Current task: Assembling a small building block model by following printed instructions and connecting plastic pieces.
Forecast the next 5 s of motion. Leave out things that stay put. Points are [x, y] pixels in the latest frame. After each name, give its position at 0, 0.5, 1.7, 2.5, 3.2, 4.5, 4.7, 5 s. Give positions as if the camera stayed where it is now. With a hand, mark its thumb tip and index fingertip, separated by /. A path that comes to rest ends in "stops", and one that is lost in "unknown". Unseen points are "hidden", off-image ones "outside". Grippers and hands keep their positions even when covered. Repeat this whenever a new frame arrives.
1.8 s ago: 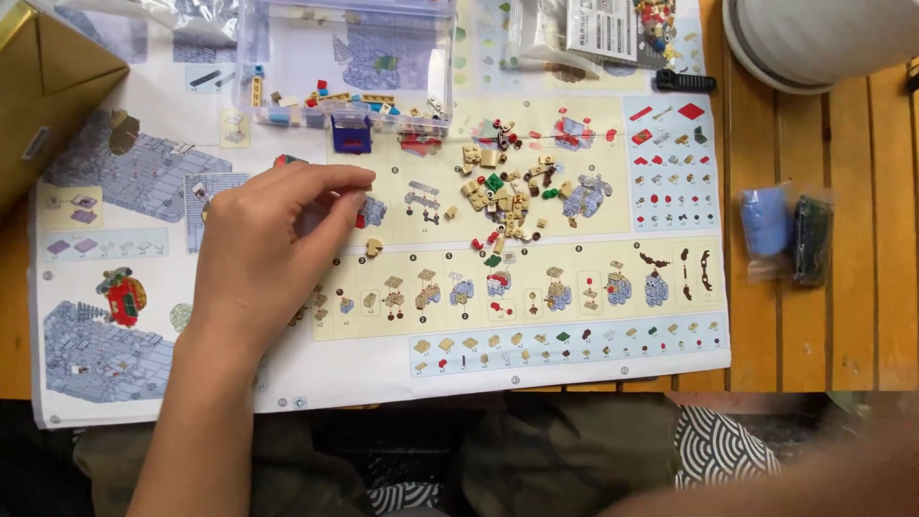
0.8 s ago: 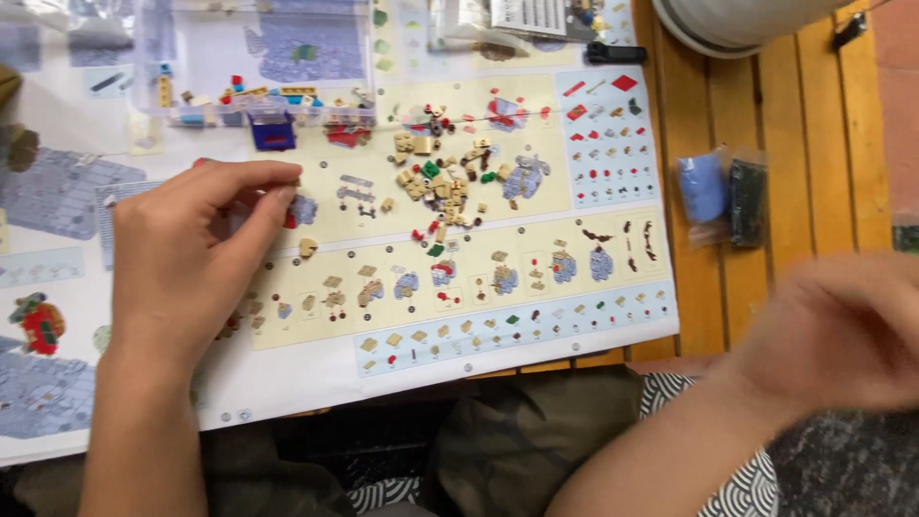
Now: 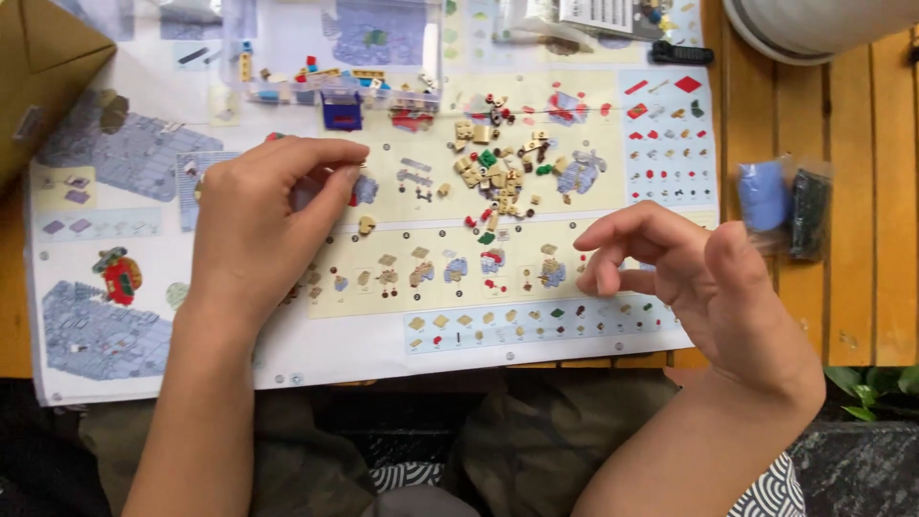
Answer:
right hand: [724, 219]/[586, 248] [634, 230]/[528, 258] [583, 160]/[574, 145] [520, 185]/[512, 160] [539, 168]/[548, 123] [499, 189]/[558, 103] [496, 182]/[552, 110] [540, 164]/[578, 114]

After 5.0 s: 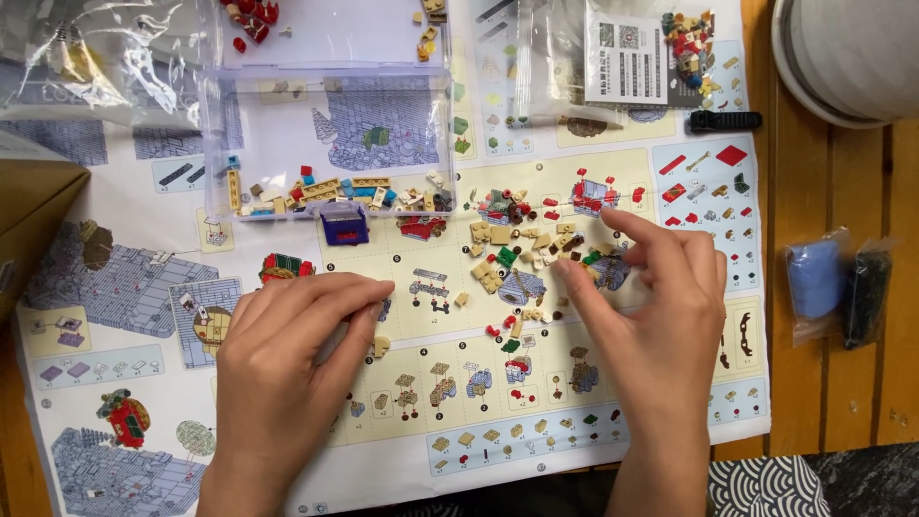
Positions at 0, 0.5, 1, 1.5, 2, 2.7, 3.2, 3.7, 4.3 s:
clear bag of bricks with white label: [642, 59] [642, 59] [642, 59] [642, 59] [728, 149] [627, 14] stops
pile of loose tan, red and green bricks: [526, 258] [536, 258] [538, 257] [505, 301] stops
left hand: [371, 307]/[387, 287] [373, 307]/[385, 287] [378, 306]/[387, 285] [368, 311]/[371, 285] [346, 301]/[349, 263] [367, 304]/[364, 275] [361, 300]/[367, 288] [342, 312]/[341, 294] [363, 356]/[360, 310]
right hand: [564, 267]/[604, 212] [554, 269]/[592, 220] [548, 274]/[579, 219] [671, 121]/outside [718, 192]/[746, 117] [610, 149]/[621, 67] [522, 274]/[525, 266] [514, 286]/[515, 285] [398, 353]/[395, 349]

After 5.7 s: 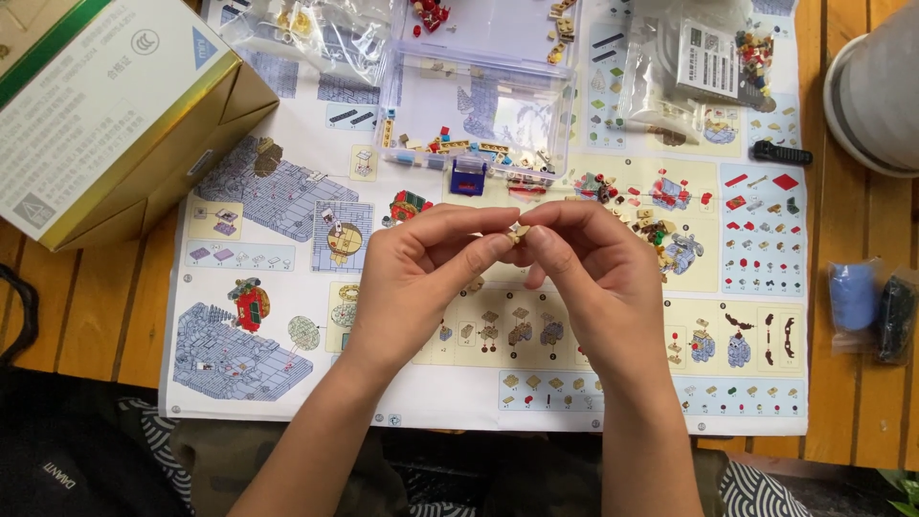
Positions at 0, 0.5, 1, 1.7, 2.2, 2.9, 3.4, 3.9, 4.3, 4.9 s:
small tan brick assembly: [515, 234] [516, 229] [508, 229] [511, 242] [511, 249] [516, 285] [519, 280] [514, 287] [510, 291] [519, 289]
left hand: [506, 247]/[514, 217] [503, 247]/[513, 216] [503, 237]/[502, 223] [511, 256]/[515, 228] [508, 266]/[508, 238] [516, 304]/[506, 276] [520, 296]/[514, 268] [514, 306]/[506, 277] [515, 309]/[507, 285] [520, 308]/[516, 278]
right hand: [533, 231]/[524, 225] [531, 236]/[528, 222] [514, 242]/[511, 223] [526, 244]/[533, 230] [522, 255]/[542, 226] [531, 288]/[557, 260] [531, 284]/[572, 276] [530, 289]/[567, 274] [528, 295]/[570, 285] [543, 288]/[583, 264]

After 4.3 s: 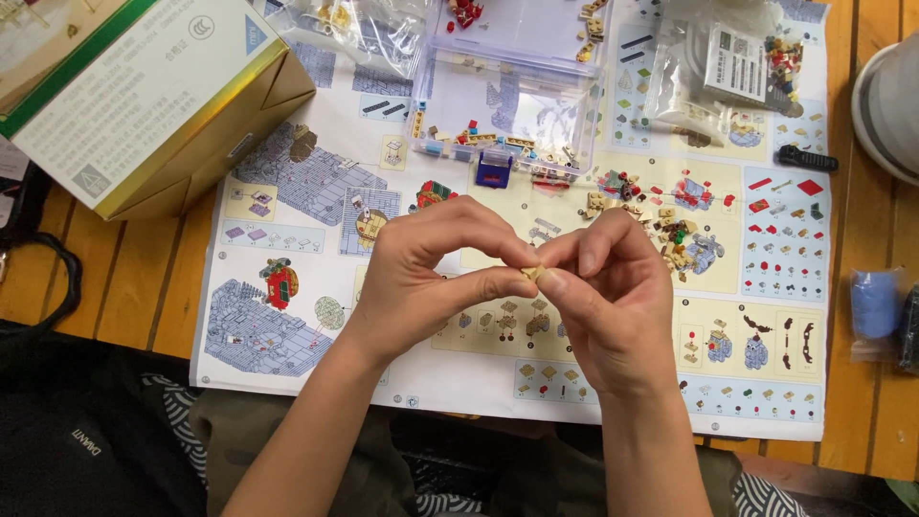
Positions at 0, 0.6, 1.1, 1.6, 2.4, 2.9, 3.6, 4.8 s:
left hand: [536, 289]/[529, 265] [540, 288]/[538, 260] [537, 303]/[532, 275] [538, 298]/[534, 269] [539, 303]/[532, 273] [540, 301]/[545, 271] [545, 284]/[544, 262] [519, 258]/[522, 241]
right hand: [548, 278]/[589, 271] [563, 272]/[603, 251] [554, 286]/[599, 273] [555, 288]/[613, 296] [549, 292]/[606, 307] [557, 280]/[594, 236] [552, 276]/[580, 232] [538, 265]/[545, 257]

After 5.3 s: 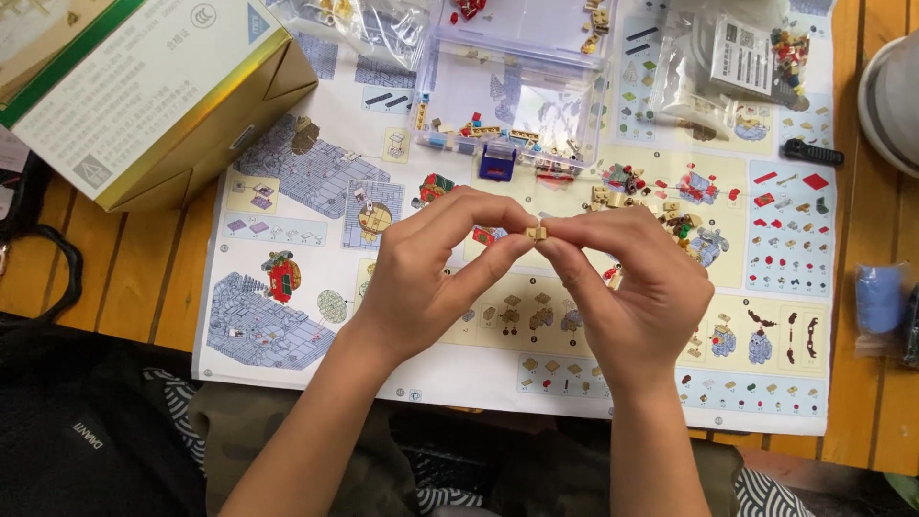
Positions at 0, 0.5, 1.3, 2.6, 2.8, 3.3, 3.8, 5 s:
small tan brick assembly: [536, 233] [534, 226] [490, 219] [478, 200] [480, 202] [483, 204] [492, 207] [496, 220]
left hand: [523, 242]/[525, 226] [520, 237]/[526, 222] [487, 230]/[500, 205] [474, 211]/[488, 188] [477, 215]/[490, 188] [481, 217]/[490, 193] [487, 223]/[498, 189] [494, 233]/[502, 208]
right hand: [544, 236]/[555, 230] [544, 231]/[544, 227] [536, 273]/[518, 246] [506, 265]/[503, 264] [495, 267]/[501, 261] [488, 275]/[512, 267] [707, 262]/[695, 257] [622, 281]/[615, 282]

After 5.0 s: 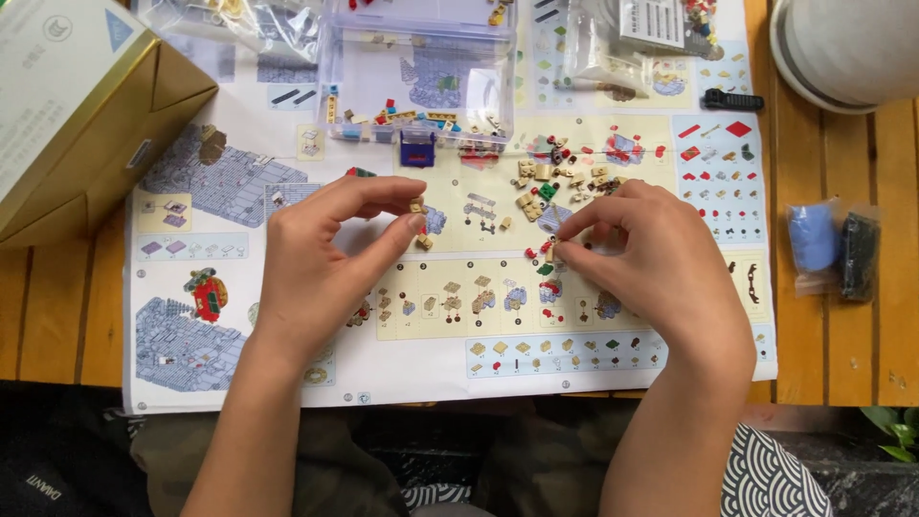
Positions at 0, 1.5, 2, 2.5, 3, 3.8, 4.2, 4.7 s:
small tan brick assembly: [416, 205] [433, 229] [449, 237] [463, 270] hidden hidden hidden hidden
tiny tan brick: [554, 244] [475, 225] [458, 235] hidden hidden hidden hidden hidden
left hand: [417, 219]/[420, 193] [436, 248]/[436, 211] [445, 256]/[442, 223] [445, 289]/[451, 256] [447, 295]/[452, 268] [440, 257]/[441, 237] [430, 258]/[433, 226] [424, 254]/[425, 235]
right hand: [561, 252]/[555, 254] [479, 232]/[481, 225] [462, 242]/[465, 231] [473, 271]/[469, 264] [470, 282]/[468, 280] [454, 267]/[449, 252] [436, 256]/[432, 252] [423, 259]/[419, 249]

